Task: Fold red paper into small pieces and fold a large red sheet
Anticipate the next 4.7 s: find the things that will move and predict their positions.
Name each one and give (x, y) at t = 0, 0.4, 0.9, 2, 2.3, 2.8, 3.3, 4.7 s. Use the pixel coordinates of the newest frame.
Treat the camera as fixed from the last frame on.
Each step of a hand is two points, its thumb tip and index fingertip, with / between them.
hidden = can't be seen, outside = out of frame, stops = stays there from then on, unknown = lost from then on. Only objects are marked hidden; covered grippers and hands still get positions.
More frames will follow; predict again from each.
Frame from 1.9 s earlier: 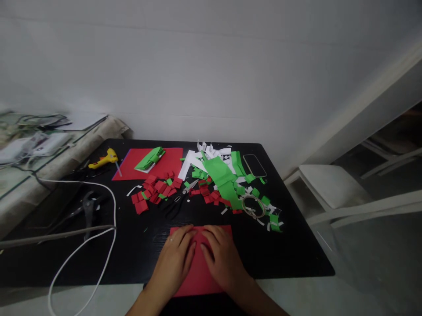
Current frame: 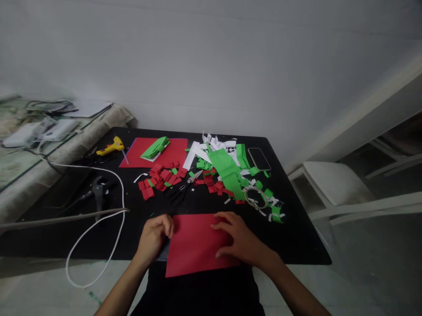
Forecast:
left hand: (168, 231)/(166, 236) (169, 230)/(165, 239) (169, 229)/(164, 236) (170, 228)/(166, 234) (171, 227)/(166, 234) (172, 225)/(167, 233) (64, 186)/(63, 190) (77, 192)/(57, 196)
right hand: (216, 260)/(211, 228) (215, 260)/(211, 228) (215, 261)/(211, 228) (212, 254)/(210, 228) (213, 243)/(210, 230) (259, 164)/(259, 163) (255, 166)/(259, 161) (242, 200)/(245, 214)

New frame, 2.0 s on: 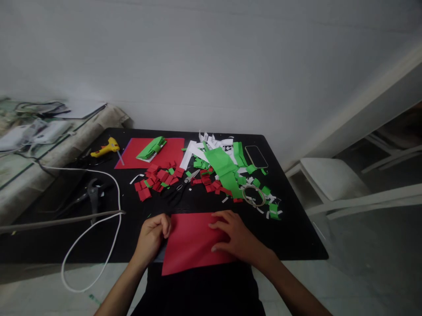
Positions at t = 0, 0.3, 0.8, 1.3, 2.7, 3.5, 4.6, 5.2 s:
large red paper sheet with centre fold: (197, 242) (200, 244) (204, 241) (204, 241) (204, 241) (202, 241) (197, 232) (196, 247)
left hand: (168, 228)/(164, 235) (168, 227)/(164, 235) (169, 226)/(165, 234) (56, 190)/(57, 194) (71, 196)/(50, 201) unknown
right hand: (211, 253)/(208, 227) (211, 243)/(208, 230) (256, 162)/(256, 160) (252, 164)/(256, 159) (239, 199)/(243, 212) (216, 251)/(213, 235) (211, 251)/(207, 254) (212, 232)/(221, 233)

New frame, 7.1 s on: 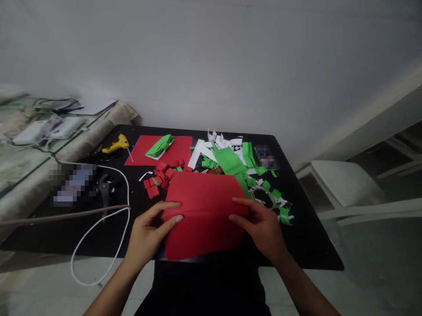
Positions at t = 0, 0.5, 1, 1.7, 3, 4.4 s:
large red paper sheet with centre fold: (205, 213) (206, 206) (211, 266) (220, 248) (204, 240) (208, 240)
left hand: (179, 216)/(177, 206) (175, 215)/(178, 208) (197, 236)/(204, 239) (184, 205)/(182, 210) (205, 236)/(208, 218) (205, 233)/(207, 215)
right hand: (230, 214)/(232, 201) (234, 212)/(234, 203) (210, 238)/(206, 240) (235, 218)/(235, 224) (214, 233)/(205, 216) (218, 215)/(215, 218)

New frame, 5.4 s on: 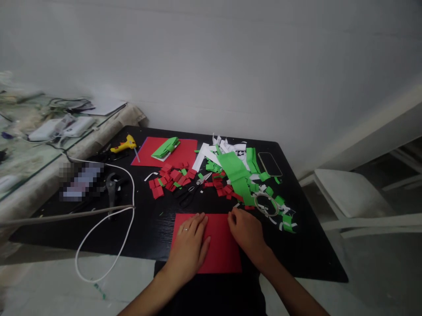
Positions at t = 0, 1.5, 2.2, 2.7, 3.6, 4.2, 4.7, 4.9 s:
large red paper sheet with centre fold: (212, 242) (201, 244) (203, 244) (203, 243) (203, 243) (201, 228) (203, 218) (203, 226)
left hand: (207, 236)/(209, 218) (191, 212)/(189, 218) (176, 213)/(172, 219) (179, 211)/(173, 221) (180, 219)/(186, 217) (183, 211)/(185, 206) (180, 208)/(170, 196) (179, 211)/(173, 200)
right hand: (231, 214)/(230, 219) (218, 216)/(217, 223) (217, 236)/(219, 231) (222, 269)/(214, 239) (216, 247)/(216, 238) (235, 199)/(225, 207) (227, 207)/(232, 201) (228, 211)/(232, 207)

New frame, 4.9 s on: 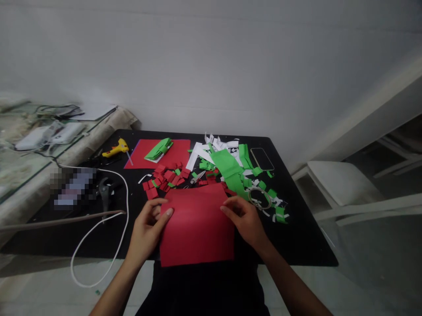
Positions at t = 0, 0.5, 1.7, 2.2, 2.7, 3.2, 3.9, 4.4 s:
large red paper sheet with centre fold: (197, 223) (201, 211) (206, 242) (207, 245) stops
left hand: (172, 211)/(167, 200) (175, 221)/(176, 214) (200, 202)/(201, 201) (201, 228)/(205, 210) stops
right hand: (220, 207)/(225, 203) (226, 208)/(227, 203) (212, 212)/(203, 202) (214, 223)/(206, 210) (214, 224)/(206, 208) stops

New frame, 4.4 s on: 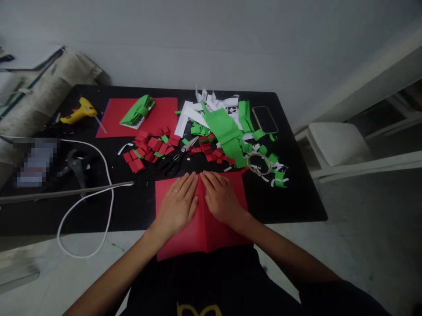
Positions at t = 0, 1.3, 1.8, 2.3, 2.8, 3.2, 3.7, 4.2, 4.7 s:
large red paper sheet with centre fold: (203, 214) (202, 214) (203, 215) (203, 215) (206, 224) (207, 214) (202, 199) (206, 203) (213, 207)
left hand: (197, 197)/(200, 177) (196, 198)/(199, 178) (195, 198)/(197, 179) (198, 196)/(202, 177) (197, 198)/(195, 175) (185, 190)/(183, 182) (180, 183)/(177, 178) (175, 162)/(171, 165) (183, 155)/(177, 150)
right hand: (208, 192)/(200, 175) (209, 190)/(200, 175) (209, 191)/(202, 176) (207, 190)/(199, 176) (203, 196)/(195, 181) (206, 188)/(197, 179) (215, 176)/(209, 170) (201, 201)/(199, 183) (206, 205)/(201, 185)

